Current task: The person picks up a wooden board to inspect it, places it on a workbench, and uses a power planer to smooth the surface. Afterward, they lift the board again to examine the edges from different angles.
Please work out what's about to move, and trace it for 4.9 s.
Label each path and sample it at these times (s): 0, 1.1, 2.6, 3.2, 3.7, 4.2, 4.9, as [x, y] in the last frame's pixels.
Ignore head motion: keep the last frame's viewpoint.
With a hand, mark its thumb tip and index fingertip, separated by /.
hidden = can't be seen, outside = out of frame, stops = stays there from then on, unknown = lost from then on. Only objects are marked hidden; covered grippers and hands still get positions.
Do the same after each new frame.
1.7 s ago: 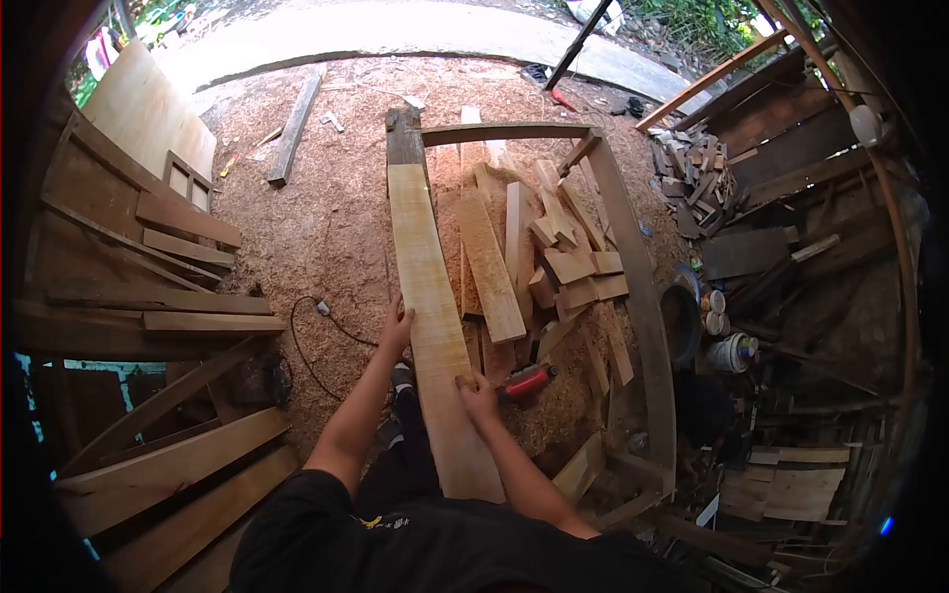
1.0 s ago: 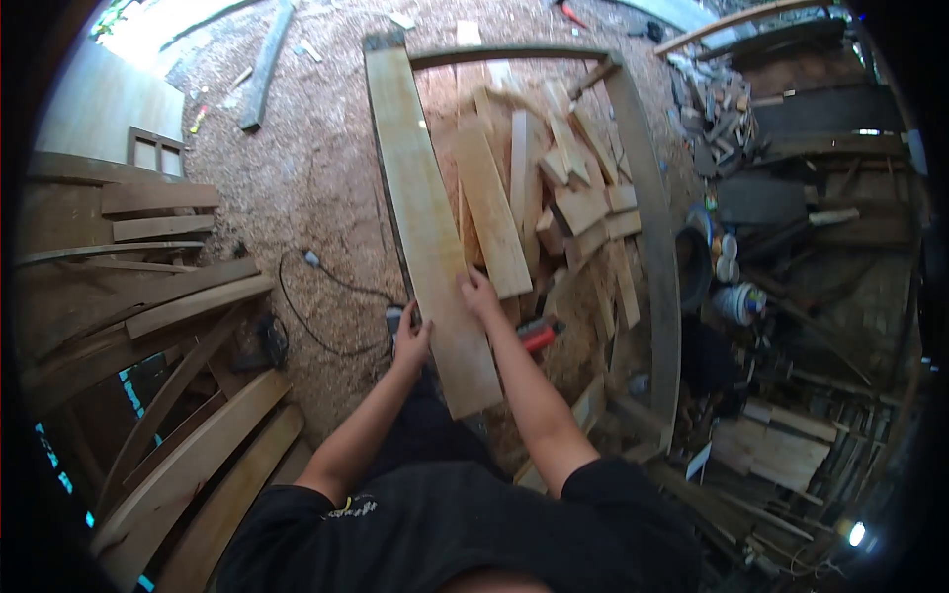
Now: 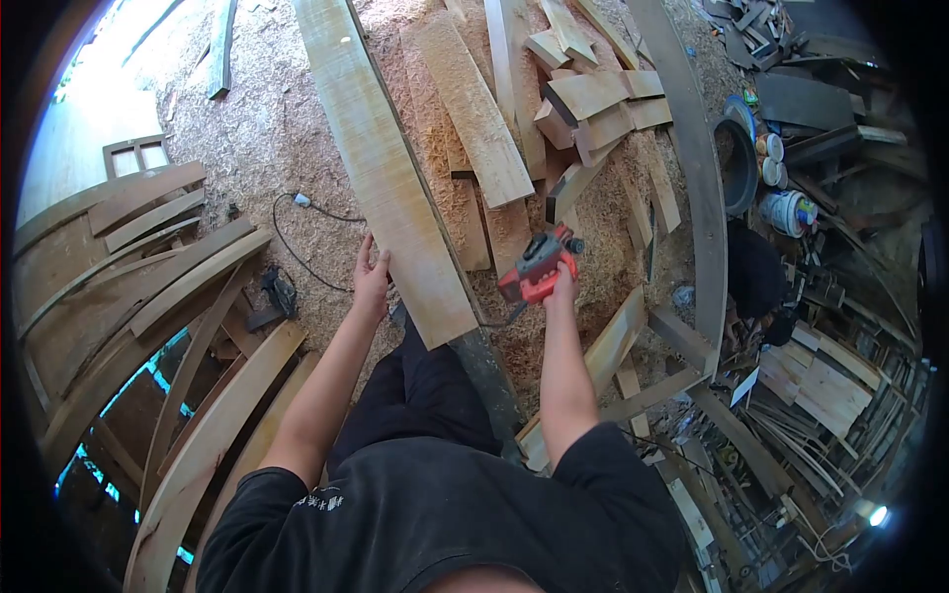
long light wooden board: [380, 170] [380, 80] stops
red power planer: [540, 268] [427, 291] [350, 121] [328, 56] outside [335, 34] [360, 50]
black power cord: [311, 274] [311, 274] [308, 292] [280, 248] [279, 195] [281, 193] [296, 186]
left hand: [387, 249]/[373, 232] [398, 417]/[404, 404] [213, 278]/[210, 289] [189, 219]/[182, 235] [169, 190]/[165, 210] [146, 169]/[147, 176] [173, 131]/[175, 130]
right hand: [555, 261]/[555, 263] [414, 366]/[420, 346] [323, 98]/[328, 116] [298, 31]/[303, 45] outside outside/[307, 14] [340, 16]/[339, 30]

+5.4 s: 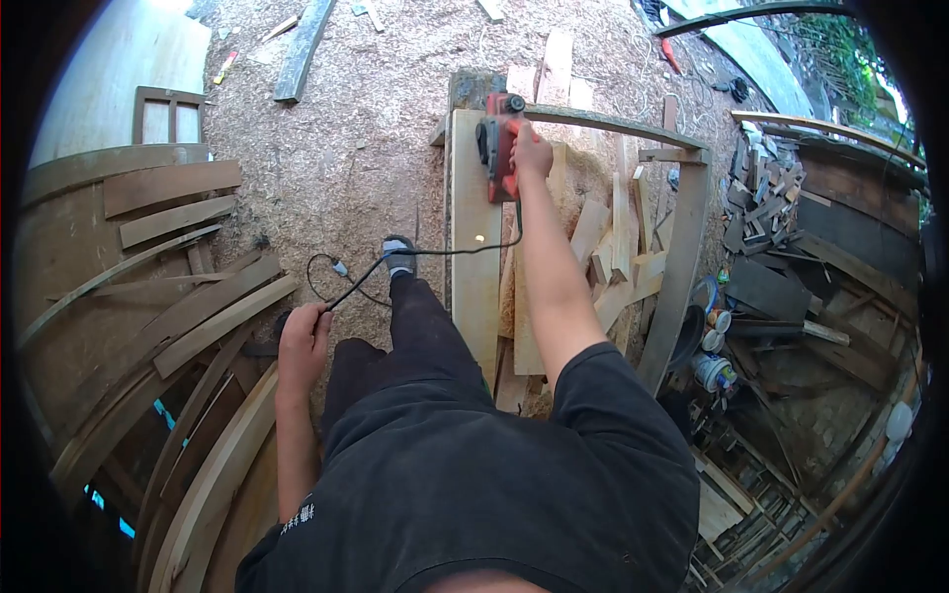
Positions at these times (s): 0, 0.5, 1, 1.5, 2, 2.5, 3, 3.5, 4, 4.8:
red power planer: [501, 148] [495, 229] [476, 285] [480, 183] [489, 145] [522, 358] [510, 464] [508, 511] [514, 469] [529, 419]
black power cord: [363, 277] [372, 324] [380, 343] [352, 297] [340, 302] [370, 334] [393, 401] [393, 457] [403, 454] [409, 424]
left hand: [328, 318]/[324, 314] [331, 357]/[327, 352] [351, 353]/[348, 348] [318, 329]/[314, 324] [306, 374]/[301, 368] [333, 407]/[328, 401] [374, 502]/[372, 495] [391, 536]/[385, 532] [396, 505]/[389, 505] [414, 493]/[408, 492]
right hand: [524, 126]/[513, 146] [518, 222]/[509, 240] [494, 296]/[485, 307] [499, 174]/[494, 189] [521, 122]/[506, 139] [557, 329]/[544, 344] [539, 442]/[533, 447] [523, 493]/[521, 497] [527, 451]/[525, 456] [549, 399]/[546, 402]

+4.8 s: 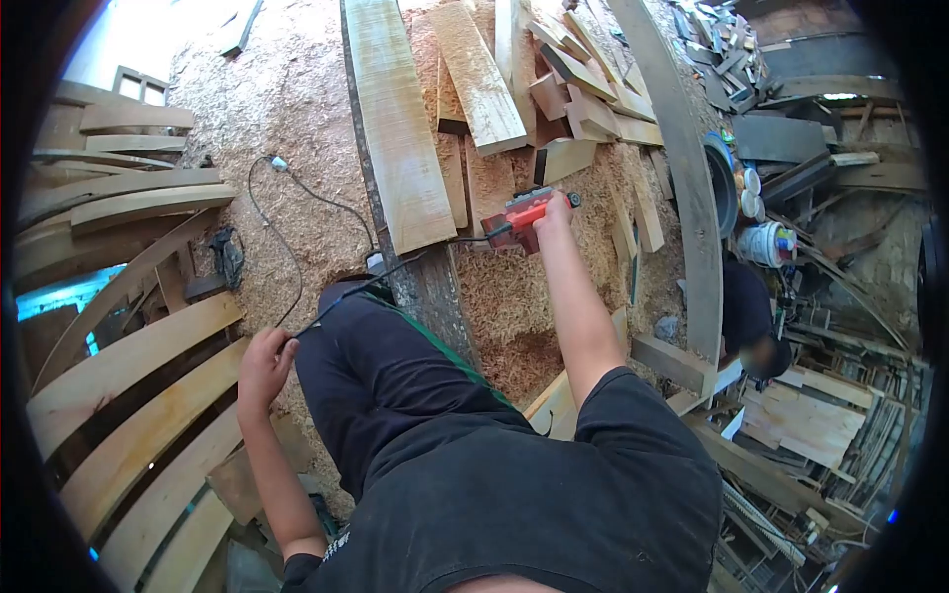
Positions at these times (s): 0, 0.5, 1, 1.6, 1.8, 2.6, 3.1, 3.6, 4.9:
long light wooden board: [397, 119] [397, 119] [397, 119] [388, 85] [389, 62] outside outside outside outside
black power cord: [344, 296] [330, 274] [282, 246] stops
left hand: [296, 343]/[286, 344] [308, 299]/[301, 299] [407, 254]/[387, 222] [401, 255]/[380, 218] [388, 226]/[357, 185] outside outside outside [165, 83]/[204, 60]
right hand: [552, 187]/[549, 195] [544, 181]/[543, 189] [499, 218]/[513, 199] [442, 242]/[453, 204] [443, 215]/[469, 167] outside outside outside outside

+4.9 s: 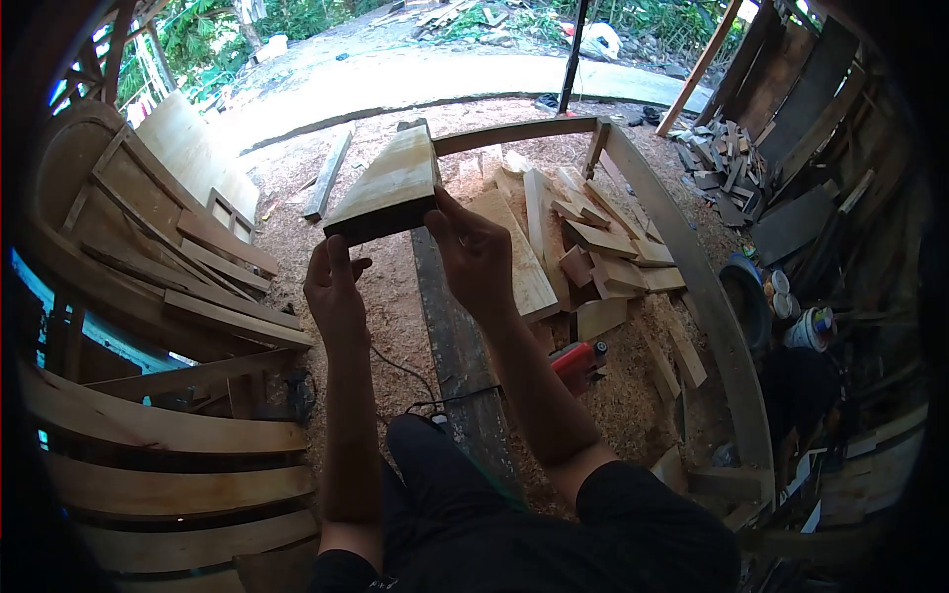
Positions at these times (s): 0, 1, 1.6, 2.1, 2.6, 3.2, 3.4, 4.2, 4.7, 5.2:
long light wooden board: [394, 175] [421, 218] [413, 232] [397, 280] [407, 254] [404, 239] [408, 238] [405, 192] [414, 145] [414, 142]
left hand: [332, 240]/[346, 233] [397, 319]/[392, 294] [391, 337]/[387, 319] [370, 427]/[354, 400] [402, 399]/[380, 371] [407, 360]/[387, 338] [420, 354]/[402, 329] [416, 255]/[384, 231] [407, 207]/[399, 179] [403, 198]/[399, 171]
right hand: [428, 218]/[433, 191] [477, 322]/[480, 289] [479, 300]/[473, 289] [421, 346]/[414, 338] [437, 321]/[425, 319] [436, 296]/[423, 300] [440, 295]/[423, 301] [417, 311]/[418, 263] [422, 213]/[427, 170] [422, 206]/[425, 167]

